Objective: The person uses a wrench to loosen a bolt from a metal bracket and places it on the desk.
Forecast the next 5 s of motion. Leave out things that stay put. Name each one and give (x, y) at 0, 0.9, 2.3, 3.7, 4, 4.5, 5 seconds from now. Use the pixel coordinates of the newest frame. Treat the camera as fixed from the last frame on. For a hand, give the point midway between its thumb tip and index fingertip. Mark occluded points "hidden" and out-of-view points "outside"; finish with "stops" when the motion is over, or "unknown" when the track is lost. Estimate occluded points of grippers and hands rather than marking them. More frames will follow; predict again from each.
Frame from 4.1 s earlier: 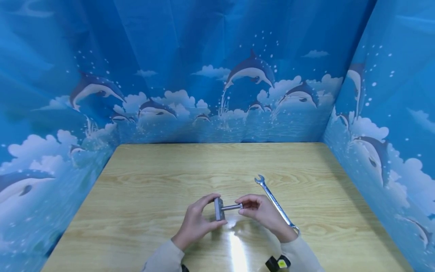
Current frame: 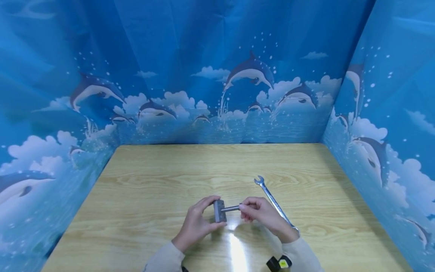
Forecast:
right hand: (239, 210) (240, 205) (239, 206) (240, 200) (240, 206) stops

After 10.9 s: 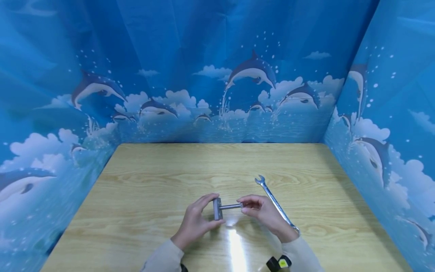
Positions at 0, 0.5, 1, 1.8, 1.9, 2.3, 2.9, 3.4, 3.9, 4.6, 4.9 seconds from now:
right hand: (239, 207) (240, 205) (241, 209) (240, 205) (241, 204) (243, 196) (238, 199) stops

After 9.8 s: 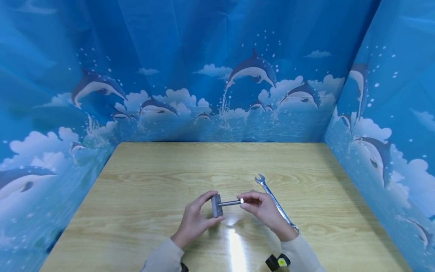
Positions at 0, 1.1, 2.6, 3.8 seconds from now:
gray square metal bracket: (217, 206) (217, 207) (215, 203) (198, 205)
silver hex bolt: (231, 202) (231, 205) (235, 200) (238, 192)
left hand: (220, 206) (219, 207) (215, 202) (195, 205)

